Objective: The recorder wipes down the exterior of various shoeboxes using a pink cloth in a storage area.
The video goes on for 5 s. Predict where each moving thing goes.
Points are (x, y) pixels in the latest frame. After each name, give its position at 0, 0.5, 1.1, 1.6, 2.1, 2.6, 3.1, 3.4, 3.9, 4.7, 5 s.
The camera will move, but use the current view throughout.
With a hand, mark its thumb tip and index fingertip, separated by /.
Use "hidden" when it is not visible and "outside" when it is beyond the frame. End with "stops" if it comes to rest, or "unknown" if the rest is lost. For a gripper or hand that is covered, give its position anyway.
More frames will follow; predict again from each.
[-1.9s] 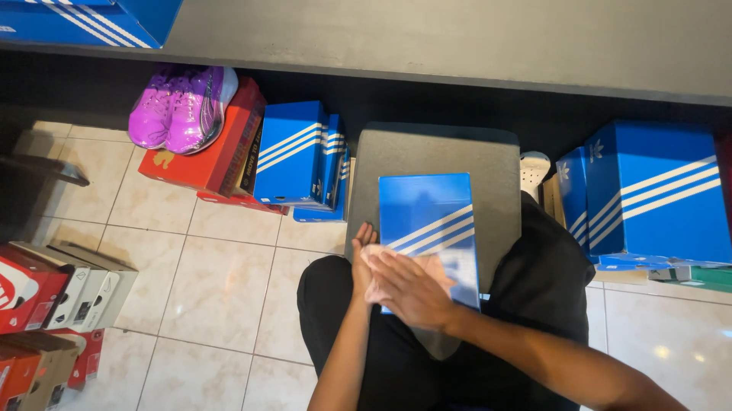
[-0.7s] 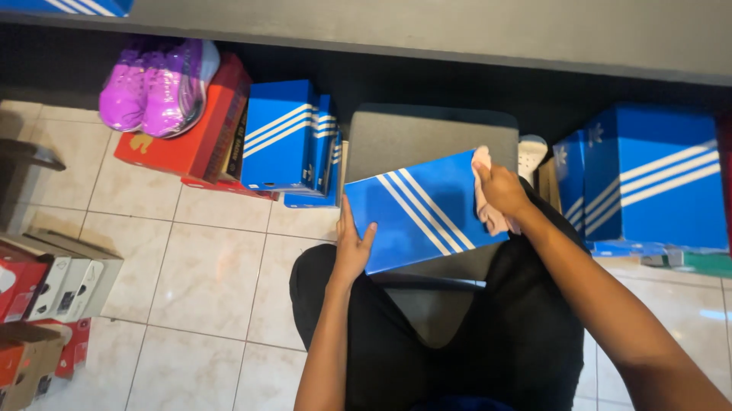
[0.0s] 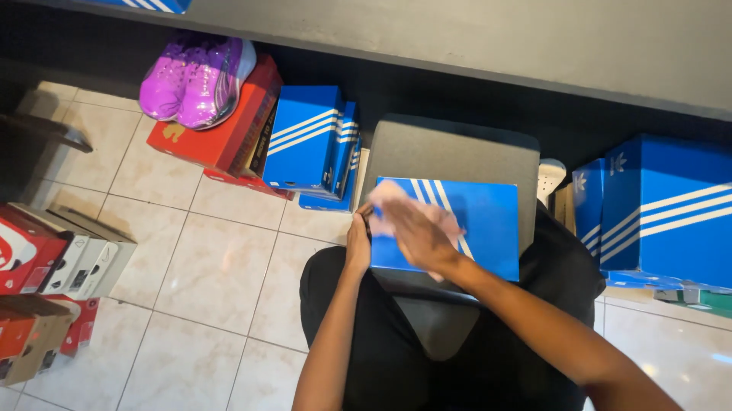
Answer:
blue Adidas shoebox: (446, 229) (444, 231) (443, 251) (438, 250) (456, 270) (456, 269) (460, 269) (457, 275) (459, 244) (462, 237) (447, 252)
pink cloth: (414, 219) (520, 216) (457, 271) (448, 174) (481, 205) (454, 231) (432, 289) (447, 200) (494, 232) (496, 195) (514, 269)
left hand: (356, 216)/(370, 204) (412, 300)/(392, 280) (388, 241)/(391, 223) (388, 244)/(387, 225) (419, 266)/(413, 235) (413, 258)/(410, 233) (390, 252)/(395, 226) (400, 312)/(371, 285) (396, 250)/(377, 217) (428, 319)/(419, 294) (418, 269)/(391, 239)
right hand: (397, 234)/(384, 213) (493, 191)/(499, 193) (444, 295)/(442, 254) (416, 198)/(421, 175) (458, 184)/(475, 206) (439, 263)/(430, 235) (431, 297)/(422, 264) (449, 200)/(461, 185) (480, 255)/(476, 227) (487, 186)/(493, 174) (494, 253)/(499, 232)

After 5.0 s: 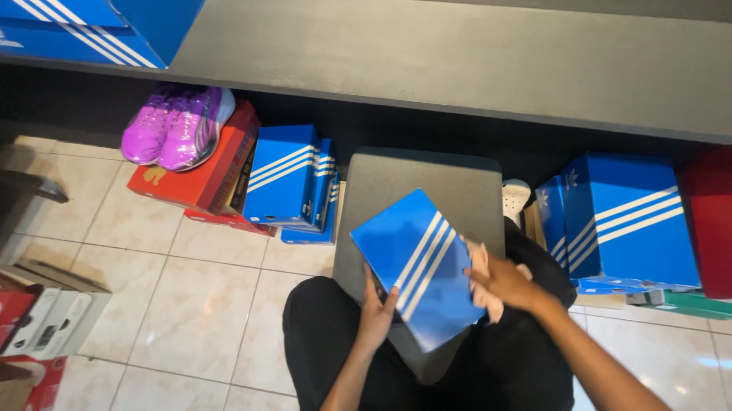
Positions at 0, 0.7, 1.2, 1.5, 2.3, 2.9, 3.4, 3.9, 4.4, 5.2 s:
blue Adidas shoebox: (421, 268) (423, 272) (429, 270) (425, 273) (423, 260) (457, 270) (446, 272) (451, 268) (424, 274) (415, 277)
pink cloth: (485, 280) (399, 212) (453, 301) (447, 258) (413, 292) (479, 218) (513, 270) (429, 228) (448, 253) (362, 221)
left hand: (394, 286)/(368, 259) (365, 272)/(368, 251) (375, 271)/(373, 254) (384, 275)/(372, 255) (363, 258)/(372, 246) (408, 317)/(400, 294) (317, 276)/(307, 261) (433, 346)/(386, 301) (344, 249)/(342, 244) (357, 252)/(344, 236)
right hand: (465, 265)/(469, 247) (378, 237)/(371, 209) (434, 356)/(421, 316) (433, 271)/(439, 235) (403, 335)/(395, 307) (470, 195)/(492, 211) (486, 299)/(489, 266) (398, 229)/(398, 224) (424, 255)/(438, 249) (339, 238)/(351, 227)

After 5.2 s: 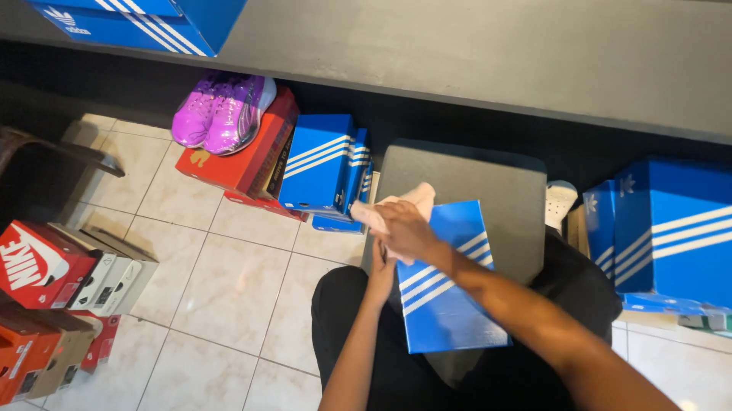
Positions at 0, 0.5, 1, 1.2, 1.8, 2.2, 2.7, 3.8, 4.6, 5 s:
blue Adidas shoebox: (448, 277) (450, 280) (453, 261) (453, 253) (471, 277) (464, 282) (464, 278) (420, 293) (425, 279) (423, 288)
pink cloth: (397, 217) (502, 336) (531, 230) (519, 234) (506, 212) (461, 327) (511, 227) (388, 268) (336, 275) (400, 310)
left hand: (391, 247)/(378, 230) (408, 231)/(406, 211) (408, 258)/(383, 249) (404, 263)/(381, 263) (430, 314)/(425, 291) (402, 292)/(408, 269) (421, 300)/(411, 271) (330, 320)/(321, 290) (318, 319)/(324, 294) (326, 326)/(323, 295)
right hand: (373, 233)/(386, 223) (480, 380)/(489, 337) (522, 222)/(532, 213) (511, 235)/(510, 234) (498, 220)/(502, 203) (454, 378)/(456, 333) (505, 249)/(502, 245) (382, 247)/(380, 247) (344, 287)/(336, 270) (412, 327)/(402, 307)

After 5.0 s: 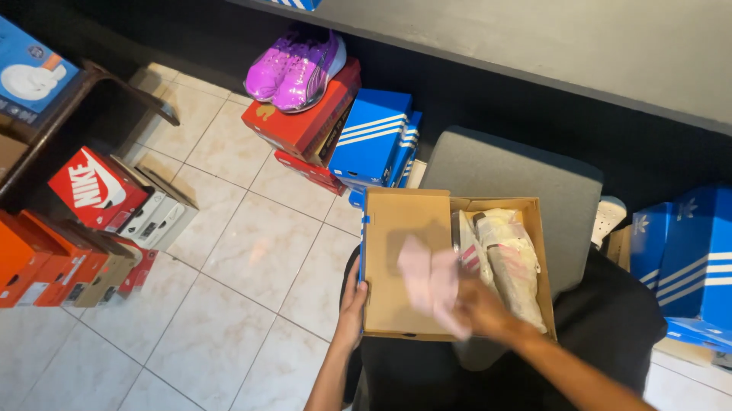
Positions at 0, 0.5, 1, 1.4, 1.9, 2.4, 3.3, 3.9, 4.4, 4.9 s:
blue Adidas shoebox: (460, 266) (455, 263) (499, 256) (505, 262) (492, 249) (489, 226) (555, 117) outside outside outside
pink cloth: (432, 283) (384, 222) (622, 350) (531, 276) (565, 249) (581, 287) hidden hidden hidden hidden
blue Adidas shoebox: (295, 3) (295, 3) (295, 3) (295, 3) (295, 3) (295, 3) (295, 3) (295, 3) outside outside
left hand: (362, 281)/(360, 256) (368, 288)/(361, 260) (480, 309)/(482, 267) (474, 330)/(473, 334) (445, 301)/(432, 273) (426, 235)/(418, 222) (402, 102)/(413, 78) (392, 109)/(381, 82) unknown
right hand: (442, 301)/(434, 281) (390, 222)/(388, 202) (647, 356)/(614, 340) (494, 315)/(490, 288) (528, 220)/(553, 222) (569, 260)/(600, 262) (622, 213)/(685, 148) (579, 75)/outside (460, 9)/outside (372, 52)/(341, 0)

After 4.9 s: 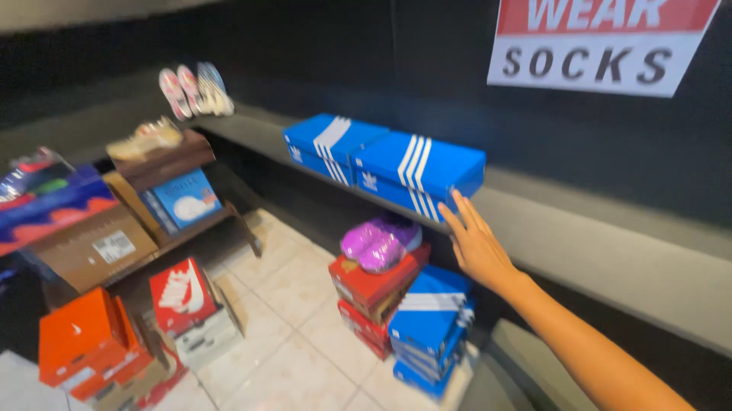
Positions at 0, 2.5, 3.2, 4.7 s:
blue Adidas shoebox: (419, 171) (423, 194) stops
blue Adidas shoebox: (430, 308) outside outside outside
blue Adidas shoebox: (332, 146) (366, 180) stops
right hand: (457, 241)/(443, 209) outside outside outside

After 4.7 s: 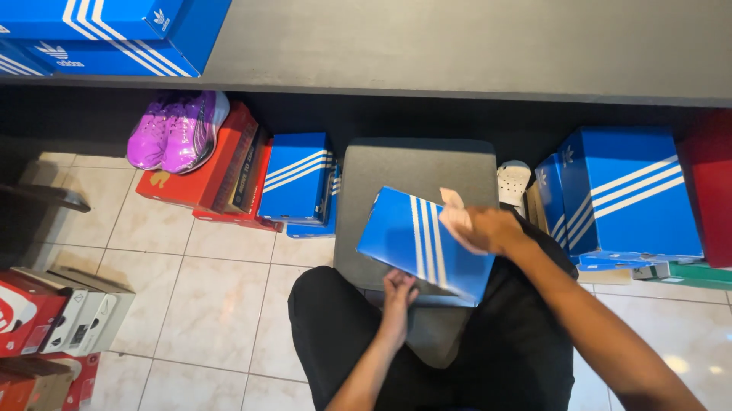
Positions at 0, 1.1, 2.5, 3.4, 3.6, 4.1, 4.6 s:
pink cloth: (460, 221) (392, 287) (474, 219) (424, 197) (396, 273) (387, 220) (374, 270)
blue Adidas shoebox: (427, 244) (421, 238) (417, 233) (409, 248) (408, 243) (409, 244) (411, 236)
left hand: (408, 277)/(399, 265) (356, 256)/(383, 238) (362, 232)/(331, 218) (376, 233)/(367, 218) (344, 238)/(355, 226) (352, 273)/(360, 260) (357, 271)/(364, 261)
right hand: (450, 225)/(469, 224) (401, 314)/(390, 278) (462, 216)/(470, 222) (412, 203)/(411, 182) (385, 272)/(377, 259) (385, 216)/(387, 212) (380, 293)/(359, 264)

